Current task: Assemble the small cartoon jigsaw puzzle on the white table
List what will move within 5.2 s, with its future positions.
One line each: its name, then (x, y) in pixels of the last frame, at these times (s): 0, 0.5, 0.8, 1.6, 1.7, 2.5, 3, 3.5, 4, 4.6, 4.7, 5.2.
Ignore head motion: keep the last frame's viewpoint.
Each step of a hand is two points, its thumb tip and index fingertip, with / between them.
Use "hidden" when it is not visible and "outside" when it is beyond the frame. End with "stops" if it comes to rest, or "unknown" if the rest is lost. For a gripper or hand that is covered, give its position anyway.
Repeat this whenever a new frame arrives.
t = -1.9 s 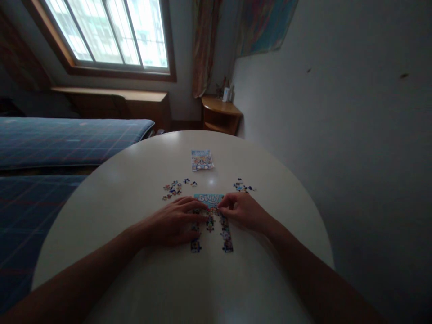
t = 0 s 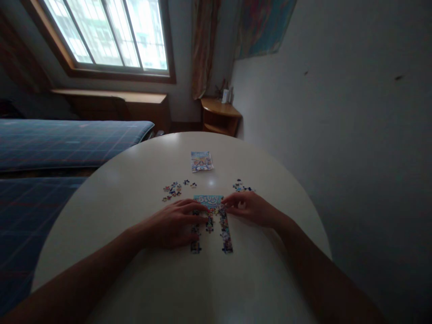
small cartoon jigsaw piece: (222, 205) (214, 215) (213, 215) (202, 210) (201, 210) (200, 214) (200, 215) stops
left hand: (195, 236)/(212, 224) (195, 237)/(213, 224) (195, 237)/(213, 224) (194, 216)/(202, 214) (192, 215)/(201, 214) (190, 215)/(196, 216) (191, 223)/(197, 217) stops
right hand: (226, 210)/(221, 205) (219, 222)/(215, 216) (218, 222)/(214, 217) (211, 215)/(199, 213) (209, 215)/(197, 213) (204, 223)/(200, 213) (205, 218)/(201, 216) (205, 220)/(200, 219) (203, 224)/(200, 220) stops

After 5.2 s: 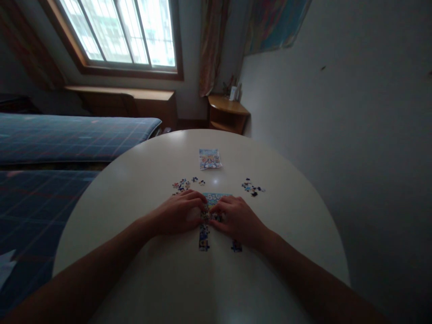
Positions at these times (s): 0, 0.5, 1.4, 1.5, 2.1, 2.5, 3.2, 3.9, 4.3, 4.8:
small cartoon jigsaw piece: (209, 215) (224, 206) (224, 214) (224, 214) (224, 219) (230, 209) (227, 217) stops
left hand: (202, 220)/(205, 214) (202, 220)/(206, 214) (208, 241)/(221, 230) (208, 242)/(222, 230) (208, 242)/(222, 230) (206, 242)/(222, 231) (209, 243)/(227, 227) (215, 255)/(232, 226) stops
right hand: (210, 222)/(211, 215) (223, 209)/(223, 210) (228, 215)/(224, 217) (227, 216)/(224, 218) (227, 222)/(224, 222) (234, 212)/(230, 212) (230, 219)/(226, 220) stops

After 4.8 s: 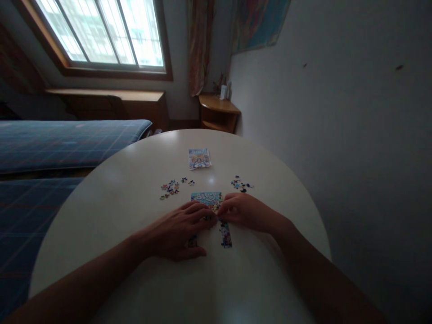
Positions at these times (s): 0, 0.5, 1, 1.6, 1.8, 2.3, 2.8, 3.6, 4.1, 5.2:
small colorful jigsaw piece: hidden hidden hidden hidden hidden hidden hidden (173, 188) (174, 190) (193, 205)
left hand: (207, 255)/(221, 225) (202, 248)/(213, 233) (202, 247)/(212, 231) (202, 255)/(220, 228) (202, 254)/(219, 227) (193, 218)/(204, 204) (173, 193)/(174, 189) (161, 191)/(162, 191) (173, 194)/(174, 190) (192, 205)/(193, 207)
right hand: (221, 218)/(217, 219) (219, 219)/(217, 218) (220, 215)/(218, 216) (221, 213)/(214, 200) (223, 209)/(216, 199) (243, 190)/(241, 185) (249, 186)/(245, 184) (235, 190)/(230, 183) (234, 190)/(230, 181) (214, 205)/(210, 198)

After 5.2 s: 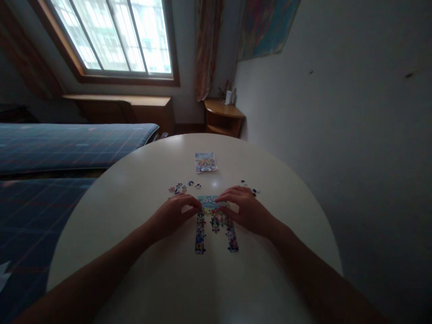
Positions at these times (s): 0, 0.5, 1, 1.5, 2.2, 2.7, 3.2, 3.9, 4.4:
small colorful jigsaw piece: (199, 208) (208, 214) (213, 222) (209, 219) (205, 224) stops
left hand: (199, 208)/(199, 210) (207, 213)/(206, 212) (207, 235)/(220, 233) (206, 225)/(214, 222) (199, 223)/(205, 224) (198, 232)/(206, 229) (199, 242)/(211, 236) (193, 216)/(198, 215) (169, 201)/(169, 198)
right hand: (221, 209)/(216, 202) (219, 223)/(217, 220) (226, 233)/(225, 227) (222, 230)/(222, 224) (211, 233)/(211, 226) (212, 233)/(210, 227) (222, 228)/(219, 223) (219, 233)/(215, 229) (221, 224)/(217, 218)

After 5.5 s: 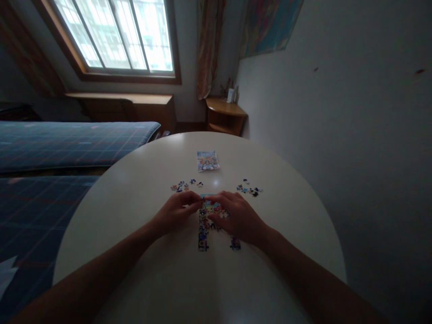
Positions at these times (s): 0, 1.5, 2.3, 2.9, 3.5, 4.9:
small colorful jigsaw piece: (203, 201) (206, 208) (214, 217) (214, 217) (214, 217) (208, 212)
left hand: (203, 204)/(202, 206) (204, 213)/(208, 210) (204, 235)/(218, 221) (203, 236)/(218, 221) (203, 236)/(218, 221) (201, 220)/(212, 215)
right hand: (210, 216)/(205, 200) (221, 210)/(219, 205) (226, 217)/(221, 211) (231, 210)/(227, 208) (225, 214)/(224, 212) (221, 210)/(217, 209)

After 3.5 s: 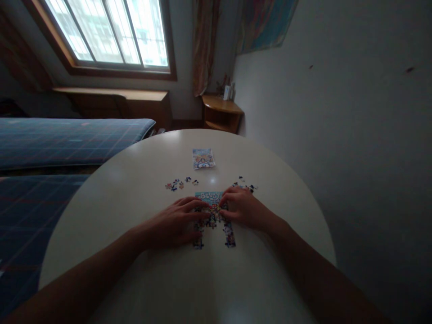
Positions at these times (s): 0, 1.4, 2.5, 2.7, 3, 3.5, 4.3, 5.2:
small colorful jigsaw piece: (168, 186) (168, 186) (167, 186) (167, 186) (168, 186) (180, 186) (202, 202) (200, 211)
left hand: (198, 233)/(213, 218) (196, 218)/(207, 212) (171, 186)/(172, 180) (167, 185)/(167, 183) (169, 186)/(168, 186) (180, 188)/(181, 187) (204, 202)/(201, 213) (198, 214)/(202, 209)
right hand: (220, 211)/(219, 209) (216, 207)/(212, 206) (223, 202)/(218, 200) (226, 199)/(222, 197) (226, 199)/(221, 198) (223, 199)/(219, 197) (205, 210)/(204, 203) (205, 222)/(204, 214)

